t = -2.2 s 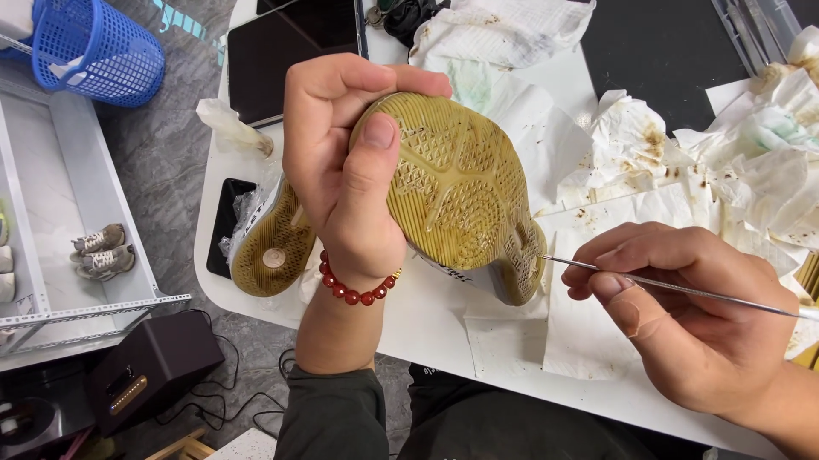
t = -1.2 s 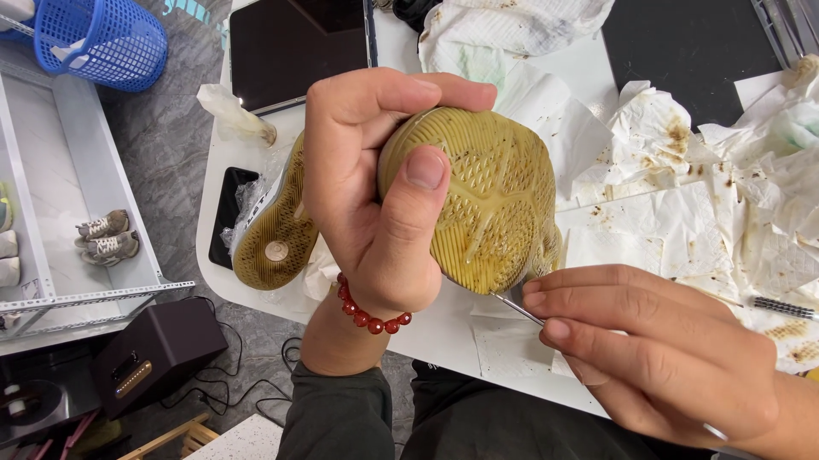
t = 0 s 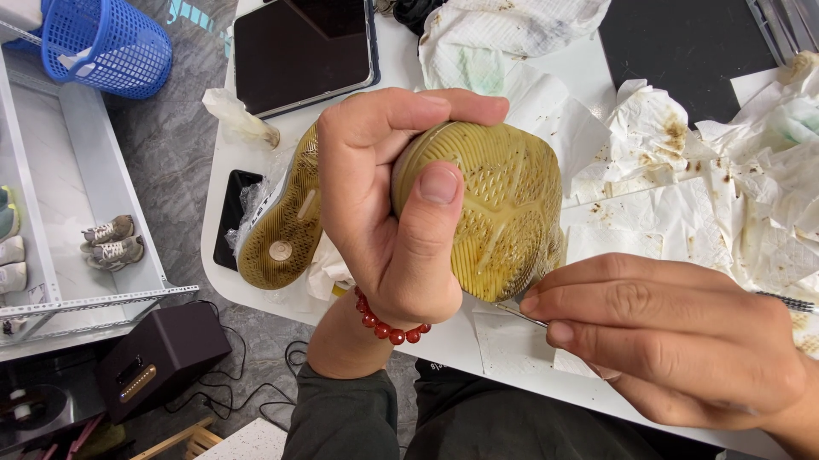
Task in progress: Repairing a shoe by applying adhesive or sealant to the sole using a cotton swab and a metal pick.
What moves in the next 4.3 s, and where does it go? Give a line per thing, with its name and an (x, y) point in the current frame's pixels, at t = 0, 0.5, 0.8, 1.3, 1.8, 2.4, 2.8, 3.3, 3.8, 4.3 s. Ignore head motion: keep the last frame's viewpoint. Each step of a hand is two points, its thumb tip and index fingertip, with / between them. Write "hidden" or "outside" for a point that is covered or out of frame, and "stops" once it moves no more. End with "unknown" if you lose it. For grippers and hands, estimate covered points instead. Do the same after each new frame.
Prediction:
white sneaker with tan rubber sole: (494, 211) (489, 199) (490, 200) (481, 206) (480, 203) (486, 193) (489, 201) (501, 203) (522, 225) (535, 250)
thin metal pick: (563, 332) (654, 318) (638, 319) (616, 337) (609, 319) (607, 337) (649, 324) (617, 358) (649, 384) (669, 384)
left hand: (447, 164)/(433, 118) (429, 144)/(413, 97) (442, 143)/(423, 98) (439, 143)/(440, 97) (451, 125)/(449, 102) (438, 126)/(434, 93) (456, 140)/(448, 98) (454, 153)/(444, 103) (476, 191)/(468, 132) (490, 228)/(491, 158)
right hand: (554, 336)/(557, 315) (598, 328)/(600, 320) (590, 310)/(589, 298) (568, 314)/(568, 305) (577, 300)/(574, 293) (579, 324)/(574, 317) (587, 295)/(594, 290) (565, 326)/(568, 308) (566, 342)/(579, 321) (585, 345)/(597, 319)

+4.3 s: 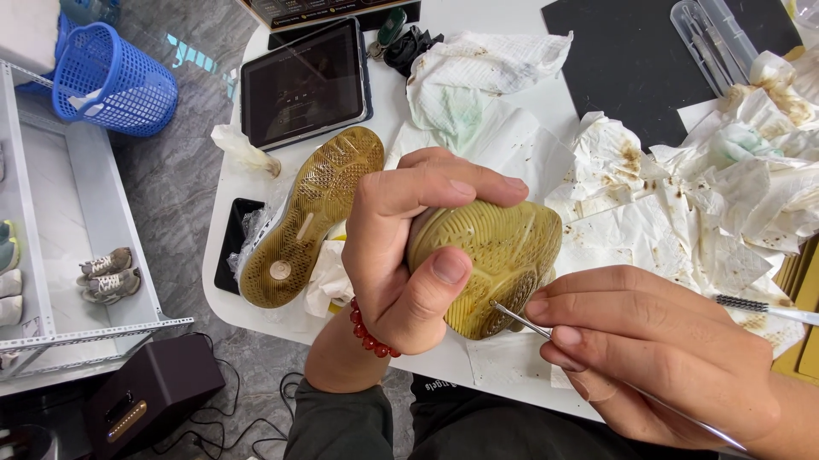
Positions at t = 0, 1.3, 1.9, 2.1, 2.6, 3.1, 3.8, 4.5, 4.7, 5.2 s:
white sneaker with tan rubber sole: (495, 264) (500, 241) (512, 263) (508, 262) (511, 266) (522, 286) (521, 310) (529, 300) (523, 298) (522, 294)
thin metal pick: (621, 379) hidden (668, 317) (659, 352) (718, 337) (708, 353) (575, 346) (538, 324) (534, 318) (546, 323)
left hand: (456, 247)/(455, 189) (494, 257)/(463, 159) (486, 233)/(460, 139) (480, 230)/(459, 135) (476, 239)/(454, 142) (483, 276)/(476, 172) (491, 315)/(481, 212) (488, 308)/(463, 229) (486, 294)/(452, 219) (473, 286)/(447, 204)
right hand: (553, 351)/(555, 323) (537, 336)/(536, 310) (570, 309)/(574, 301) (554, 321)/(559, 299) (594, 317)/(611, 302) (597, 300)/(612, 278) (569, 332)/(588, 321) (546, 328)/(568, 331) (540, 325)/(562, 329) (551, 319)/(574, 314)

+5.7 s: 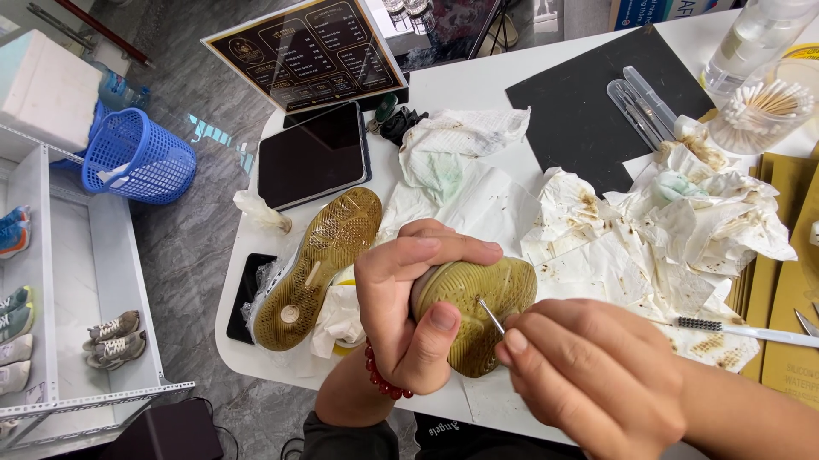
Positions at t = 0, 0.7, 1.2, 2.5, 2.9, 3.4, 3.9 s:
white sneaker with tan rubber sole: (481, 307) (474, 303) (482, 285) (405, 252) (402, 248) (424, 244) (436, 257)
thin metal pick: (499, 328) (577, 314) (604, 309) hidden hidden hidden (636, 276)
left hand: (449, 304)/(429, 241) (423, 270)/(417, 218) (419, 271)/(403, 196) (297, 174)/(304, 139) (291, 191)/(314, 155) (371, 258)/(339, 174) (348, 243)/(351, 182)
right hand: (510, 326)/(519, 318) (571, 290)/(585, 278) (595, 332)/(584, 318) (591, 335)/(586, 315) (597, 336)/(585, 315) (588, 337)/(582, 321) (627, 306)/(651, 299)

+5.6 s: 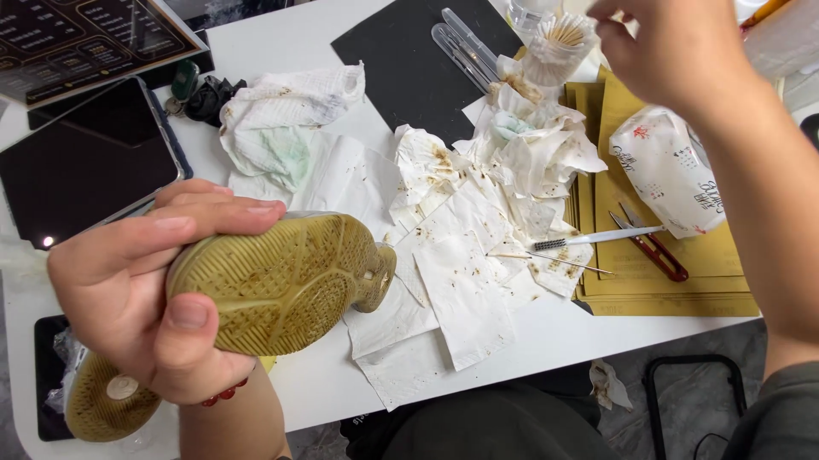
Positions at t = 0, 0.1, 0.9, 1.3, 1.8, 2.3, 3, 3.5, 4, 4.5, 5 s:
white sneaker with tan rubber sole: (284, 281) (280, 282) (267, 273) (260, 267) (212, 298) (227, 304) (215, 317) (169, 287) (246, 268) (299, 283) (345, 292)
cotton swab: hidden hidden (549, 8) (462, 199) (384, 274) (397, 256) (393, 217) (427, 190) (378, 198) (210, 64) (248, 145)
left hand: (195, 285)/(166, 225) (194, 289)/(168, 228) (186, 277)/(165, 209) (164, 256)/(156, 196) (22, 366)/(8, 285) (48, 386)/(41, 307) (82, 334)/(85, 273) outside (41, 298)/(49, 267) (333, 386)/(257, 292) (388, 375)/(306, 359)
right hand: (624, 48)/(624, 42) (556, 22)/(552, 15) outside (473, 198)/(464, 180) (393, 283)/(396, 272) (412, 262)/(398, 257) (389, 236)/(387, 221) (444, 179)/(424, 174) (358, 316)/(357, 187) (344, 243)/(132, 67) (331, 240)/(224, 142)

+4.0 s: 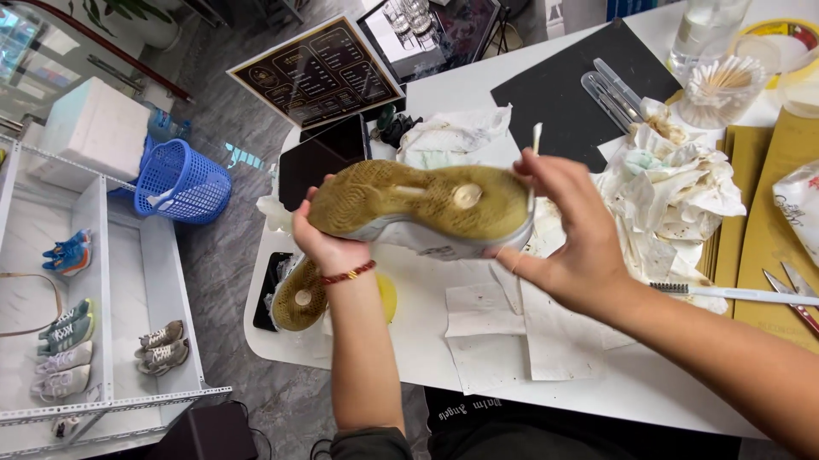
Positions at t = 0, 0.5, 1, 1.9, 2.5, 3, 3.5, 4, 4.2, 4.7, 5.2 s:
white sneaker with tan rubber sole: (422, 211) (473, 192) (486, 241) (508, 243) (495, 235) (489, 232) (481, 219) (482, 209) (481, 210) (490, 210) (492, 210)
cotton swab: (534, 164) (473, 58) (468, 109) (449, 177) (539, 201) (596, 217) (542, 237) (533, 234) (536, 242) (523, 244) (530, 245)
left hand: (305, 205)/(314, 188) (454, 318)/(419, 237) (494, 342)/(436, 299) (494, 342)/(459, 277) (433, 246)/(456, 152) (441, 188)/(472, 158) (441, 209)/(467, 168) (449, 198)/(475, 163) (449, 200)/(476, 165) (459, 206)/(487, 174) (461, 206)/(489, 173)
right hand: (493, 252)/(522, 150) (506, 177)/(441, 57) (496, 177)/(456, 106) (472, 287)/(437, 182) (549, 197)/(489, 144) (588, 219)/(577, 202) (556, 244)/(551, 223) (531, 240)/(539, 216) (536, 243)/(546, 226) (521, 245)/(531, 229) (532, 240)/(539, 231)

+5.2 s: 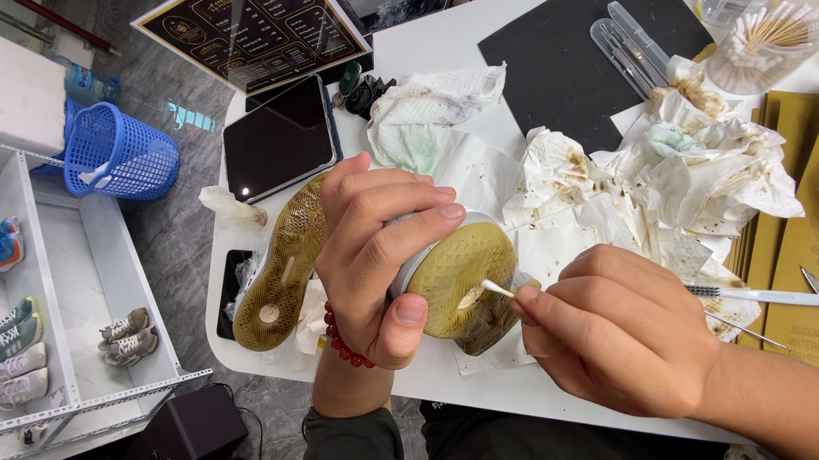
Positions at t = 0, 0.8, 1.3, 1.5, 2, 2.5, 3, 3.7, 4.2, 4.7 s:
white sneaker with tan rubber sole: (463, 281) (464, 290) (461, 288) (466, 290) (468, 305) (488, 318) (496, 315) (489, 304) (494, 301) (505, 332)
cotton swab: (520, 299) (556, 278) (545, 279) (543, 280) (525, 289) (546, 296) (536, 293) (566, 277) (556, 287) (537, 308)
left hand: (415, 293)/(456, 213) (417, 294)/(450, 211) (419, 292)/(449, 212) (416, 298)/(448, 222) (420, 324)/(455, 238) (445, 344)/(479, 261) (458, 333)/(482, 248) (439, 315)/(470, 240) (442, 313)/(465, 238) (470, 366)/(479, 269)
right hand: (522, 287)/(530, 284) (557, 285)/(556, 284) (546, 280)/(553, 269) (541, 278)/(553, 265) (552, 290)/(544, 274) (553, 308)/(551, 288) (565, 293)/(562, 282) (543, 294)/(544, 295) (548, 299)/(553, 278) (547, 313)/(554, 297)

